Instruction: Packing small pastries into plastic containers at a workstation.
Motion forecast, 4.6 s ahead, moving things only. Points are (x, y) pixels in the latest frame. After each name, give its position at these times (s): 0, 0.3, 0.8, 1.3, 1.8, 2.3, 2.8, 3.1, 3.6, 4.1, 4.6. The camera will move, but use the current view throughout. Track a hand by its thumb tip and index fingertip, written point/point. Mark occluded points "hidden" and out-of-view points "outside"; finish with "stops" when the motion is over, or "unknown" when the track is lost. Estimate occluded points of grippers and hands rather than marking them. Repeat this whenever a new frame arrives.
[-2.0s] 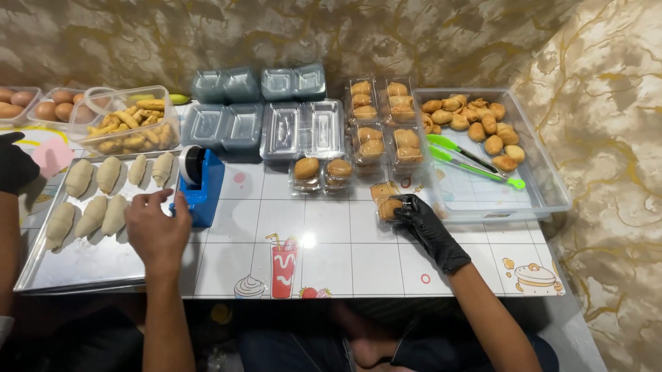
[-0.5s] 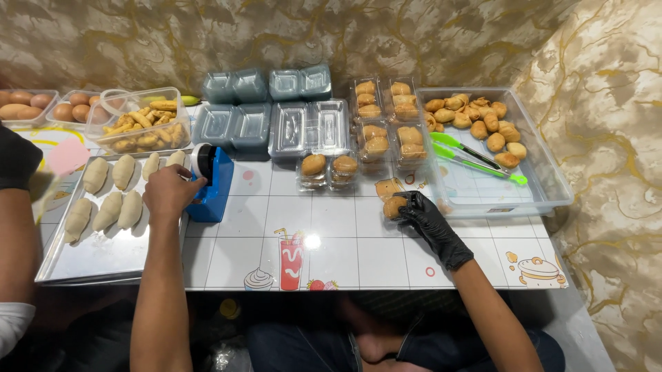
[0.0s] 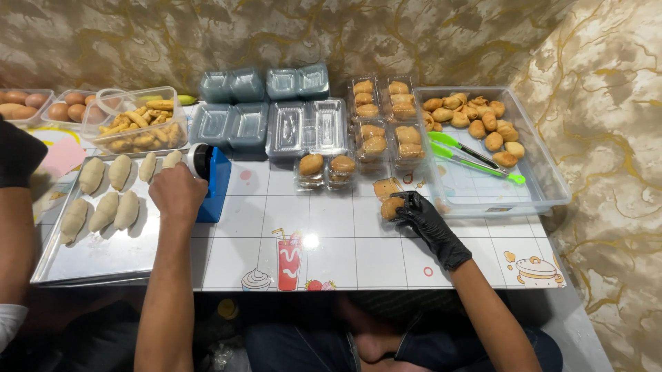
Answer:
small strip of clear tape: hidden (195, 175) (191, 186) (194, 204) (190, 212) (191, 213) (188, 212) (190, 210) (192, 210) (193, 210) (263, 213)
left hand: (192, 183)/(187, 183) (193, 176)/(190, 176) (191, 180)/(188, 175) (188, 202)/(173, 198) (187, 216)/(173, 213) (196, 217)/(181, 219) (198, 222)/(185, 218) (191, 215)/(192, 215) (197, 213)/(204, 213) (201, 212)/(204, 212) (285, 221)/(293, 225)

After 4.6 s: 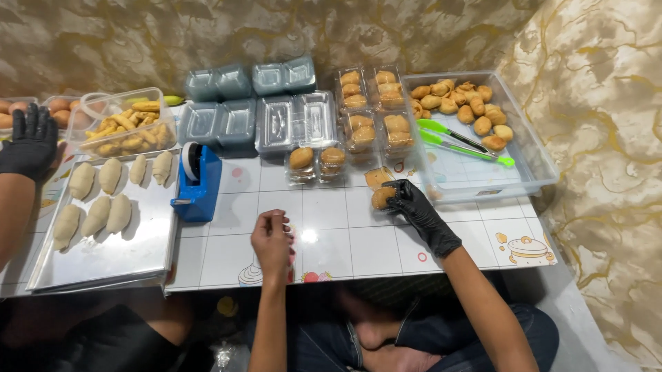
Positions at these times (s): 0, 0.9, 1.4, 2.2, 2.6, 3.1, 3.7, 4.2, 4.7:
small strip of clear tape: (255, 206) (378, 205) (380, 203) (379, 205) (379, 212) (379, 212) (376, 210) hidden hidden
left hand: (277, 212)/(285, 216) (380, 206)/(382, 215) (381, 202)/(385, 210) (380, 203)/(382, 211) (377, 213)/(382, 216) (378, 213)/(382, 214) (378, 211)/(376, 214) (358, 215)/(359, 213) (332, 222)/(334, 209)
right hand: (384, 201)/(384, 185) (384, 193)/(388, 184) (384, 193)/(387, 177) (381, 199)/(387, 181) (384, 197)/(391, 181) (389, 197)/(391, 183) (386, 197)/(386, 186) (387, 196)/(392, 182) (386, 193)/(399, 176)

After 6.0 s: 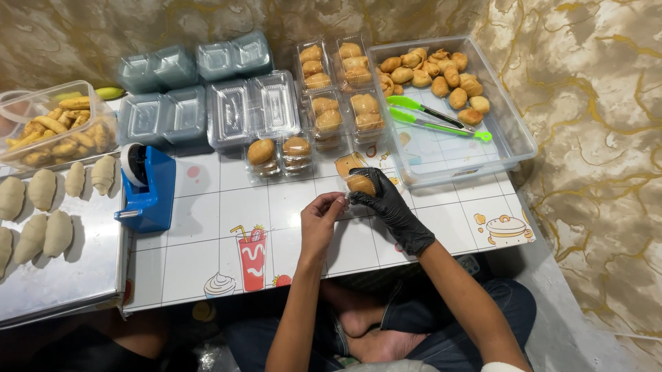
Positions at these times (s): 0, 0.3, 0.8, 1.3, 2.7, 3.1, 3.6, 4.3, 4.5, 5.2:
left hand: (344, 200)/(344, 195) (345, 200)/(346, 198) (346, 200)/(347, 200) (343, 203)/(347, 204) (338, 207)/(338, 203) (345, 209)/(347, 208) (331, 200)/(339, 207) (333, 203)/(342, 216) (338, 205)/(343, 219) (335, 210)/(335, 211)
right hand: (348, 197)/(353, 174) (349, 194)/(353, 174) (352, 195)/(353, 177) (354, 197)/(353, 179) (350, 198)/(351, 177) (352, 200)/(352, 178) (349, 202)/(348, 185) stops

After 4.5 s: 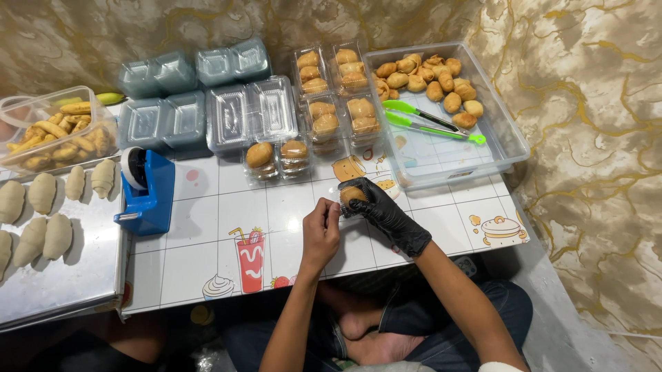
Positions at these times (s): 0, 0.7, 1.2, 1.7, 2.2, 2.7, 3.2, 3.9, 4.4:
left hand: (335, 205)/(340, 218) (333, 210)/(332, 211) (329, 202)/(339, 213) (331, 198)/(337, 214) (332, 219)/(329, 199) (332, 210)/(333, 208) (334, 211)/(340, 212) (338, 209)/(332, 206) (308, 216)/(307, 205)

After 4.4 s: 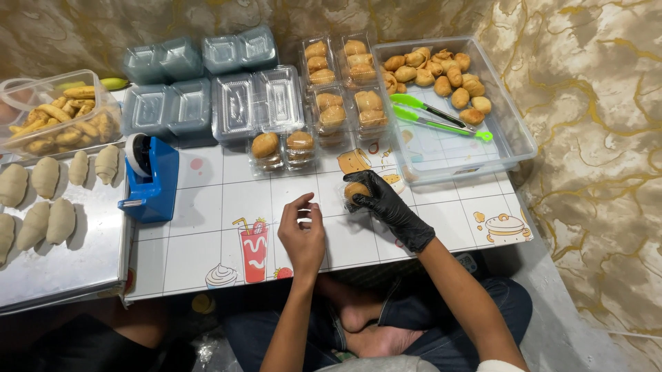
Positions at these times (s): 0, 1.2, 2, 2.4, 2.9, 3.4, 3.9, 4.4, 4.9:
small clear container with one pastry: (356, 192) (353, 188) (344, 164) (336, 164) stops
small clear container with one pastry: (265, 145) (265, 145) (265, 145) (265, 145) (265, 145) (268, 142) (248, 154) (334, 219) (347, 176)
left hand: (314, 207)/(313, 196) (333, 192)/(334, 194) (310, 187)/(311, 187) (301, 193)/(301, 192) (244, 165)/(241, 161) (251, 141)/(249, 143) (231, 155)/(233, 158) (315, 210)/(313, 213) (332, 175)/(332, 176)
right hand: (351, 196)/(349, 181) (345, 193)/(359, 163) (343, 182)/(337, 166) (328, 185)/(322, 165) (338, 179)/(349, 153) (346, 178)/(350, 157) (348, 179)/(350, 161) (373, 173)/(346, 169) (370, 156)/(350, 154)

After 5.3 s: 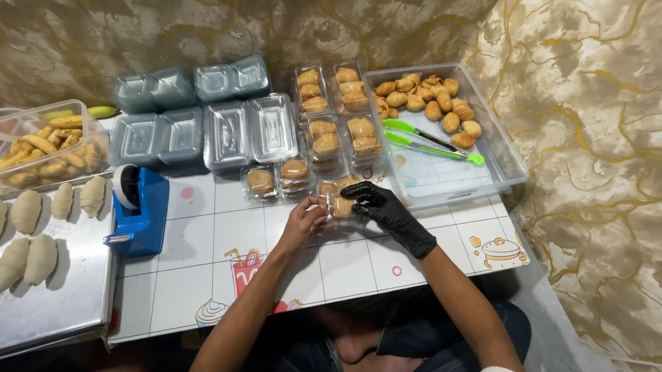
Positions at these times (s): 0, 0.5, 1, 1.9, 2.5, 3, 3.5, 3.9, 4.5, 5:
small clear container with one pastry: (343, 205) (351, 215) (359, 199) (356, 207) (354, 209) (356, 208) (354, 210) stops
left hand: (326, 208)/(326, 205) (336, 217)/(334, 215) (341, 213)/(341, 207) (341, 217)/(341, 215) (332, 212)/(338, 214) (315, 216)/(323, 209) (334, 217)/(336, 215) (335, 219)/(338, 227) (333, 215)/(337, 232) (331, 215)/(335, 225)
right hand: (349, 206)/(345, 190) (349, 227)/(339, 190) (353, 211)/(352, 178) (344, 218)/(348, 191) (346, 219)/(349, 193) (348, 216)/(351, 190) (345, 221)/(350, 193) (340, 227)/(343, 201) stops

